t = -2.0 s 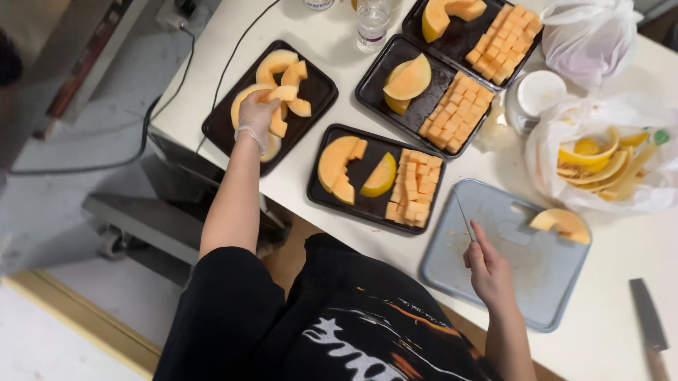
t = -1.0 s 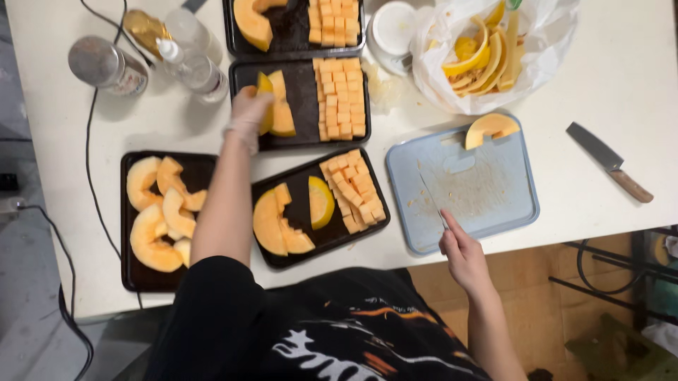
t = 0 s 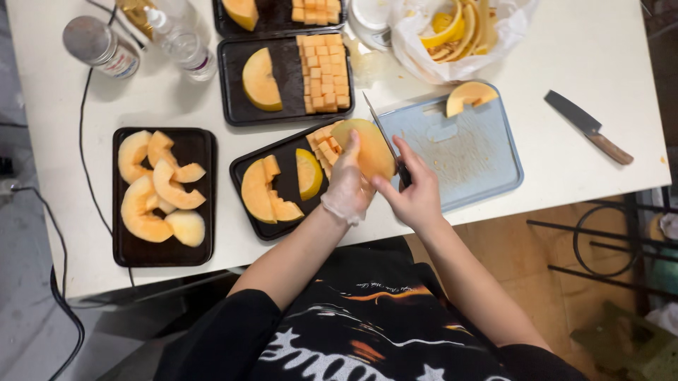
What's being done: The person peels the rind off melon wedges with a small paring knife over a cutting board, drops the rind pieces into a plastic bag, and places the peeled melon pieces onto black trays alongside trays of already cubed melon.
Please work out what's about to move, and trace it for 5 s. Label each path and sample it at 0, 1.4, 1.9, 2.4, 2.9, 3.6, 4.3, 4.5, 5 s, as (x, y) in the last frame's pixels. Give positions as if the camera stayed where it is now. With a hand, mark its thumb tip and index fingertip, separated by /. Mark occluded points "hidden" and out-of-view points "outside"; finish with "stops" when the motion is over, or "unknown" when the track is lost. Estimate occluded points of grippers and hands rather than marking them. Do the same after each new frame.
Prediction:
small black-handled paring knife: (389, 144) (521, 131) (521, 155) (524, 149) (524, 146) (530, 146) (511, 144) (511, 140) (511, 146)
thick melon wedge: (366, 149) (474, 150) (490, 132) (494, 127) (492, 122) (489, 123) (515, 145) (503, 142) (495, 140)
left hand: (348, 137)/(366, 138) (457, 133)/(437, 125) (466, 129)/(447, 119) (473, 125)/(452, 114) (471, 122)/(452, 111) (468, 124)/(451, 109) (492, 138)/(480, 115) (474, 131)/(475, 122) (477, 127)/(485, 127)
right hand: (377, 181)/(398, 141) (493, 165)/(493, 142) (536, 173)/(540, 138) (540, 166)/(542, 133) (539, 161)/(537, 129) (543, 160)/(538, 128) (536, 161)/(526, 128) stops

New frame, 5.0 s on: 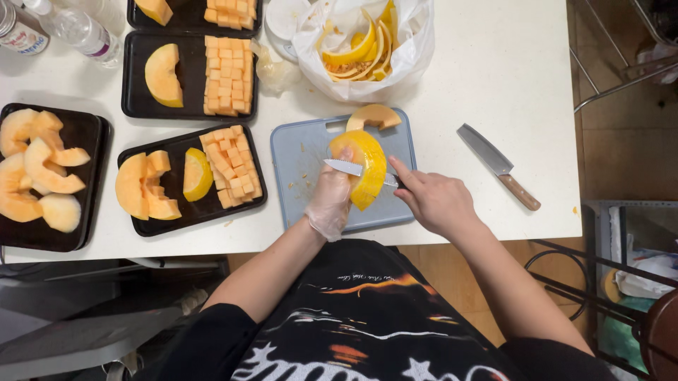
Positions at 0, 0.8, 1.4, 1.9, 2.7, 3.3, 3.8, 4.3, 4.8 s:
small black-handled paring knife: (373, 175) (374, 169) (369, 164) (373, 165) (380, 163) (381, 167) (378, 164) (384, 168) (379, 170)
thick melon wedge: (360, 166) (361, 174) (367, 184) (369, 181) (359, 181) (356, 187) (356, 190) (355, 166) (323, 160)
left hand: (349, 150)/(365, 151) (347, 154)/(365, 155) (355, 170)/(369, 165) (359, 167)/(369, 163) (355, 169)/(366, 168) (355, 176)/(363, 175) (354, 183)/(365, 178) (345, 151)/(358, 160) (326, 155)/(319, 146)
right hand: (394, 193)/(391, 156) (397, 187)/(390, 154) (394, 185)/(382, 153) (399, 188)/(392, 153) (404, 183)/(394, 146) (406, 186)/(395, 147) (401, 182)/(386, 149) (389, 165)/(373, 165) (366, 183)/(367, 179)

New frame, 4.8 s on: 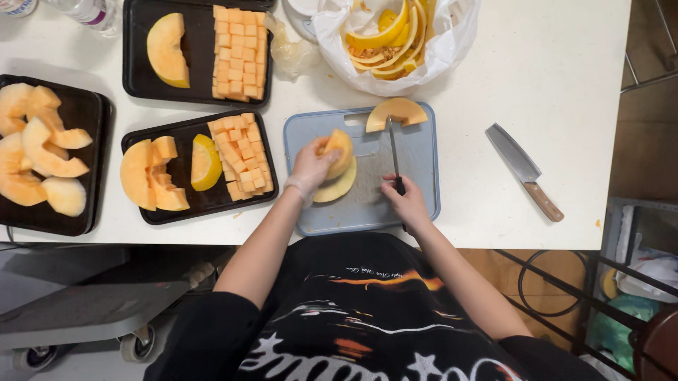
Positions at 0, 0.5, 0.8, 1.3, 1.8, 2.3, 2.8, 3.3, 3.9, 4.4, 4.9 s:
small black-handled paring knife: (396, 169) (420, 185) (418, 184) (448, 181) (429, 167) (404, 177) (309, 162) (313, 181) (303, 182) (345, 218) (330, 194)
thick melon wedge: (337, 155) (311, 141) (311, 141) (317, 139) (323, 137) (332, 139) (23, 155) (86, 99) (68, 106) stops
strip of yellow melon rind: (338, 186) (346, 173) (342, 170) (412, 20) (390, 43) stops
half-moon melon wedge with rind: (166, 50) (166, 50) (166, 50) (166, 50) (166, 50) (166, 50) (166, 50) (166, 50) (166, 50) (176, 33) (132, 57)
left hand: (341, 150)/(334, 138) (343, 178)/(330, 158) (348, 178)/(344, 170) (406, 56)/(398, 36) (322, 157)/(308, 134) (334, 145)/(327, 135) (40, 160)/(22, 149) (80, 94)/(80, 90) (110, 115)/(80, 92) (192, 56)/(153, 10) (122, 55)/(148, 32)
right hand: (381, 182)/(383, 177) (404, 196)/(403, 189) (403, 197)/(402, 189) (431, 195)/(429, 187) (414, 185)/(412, 177) (389, 197)/(389, 187) (298, 182)/(300, 171) (296, 198)/(303, 188) (287, 198)/(293, 187) (324, 230)/(330, 222) (311, 206)/(317, 197)

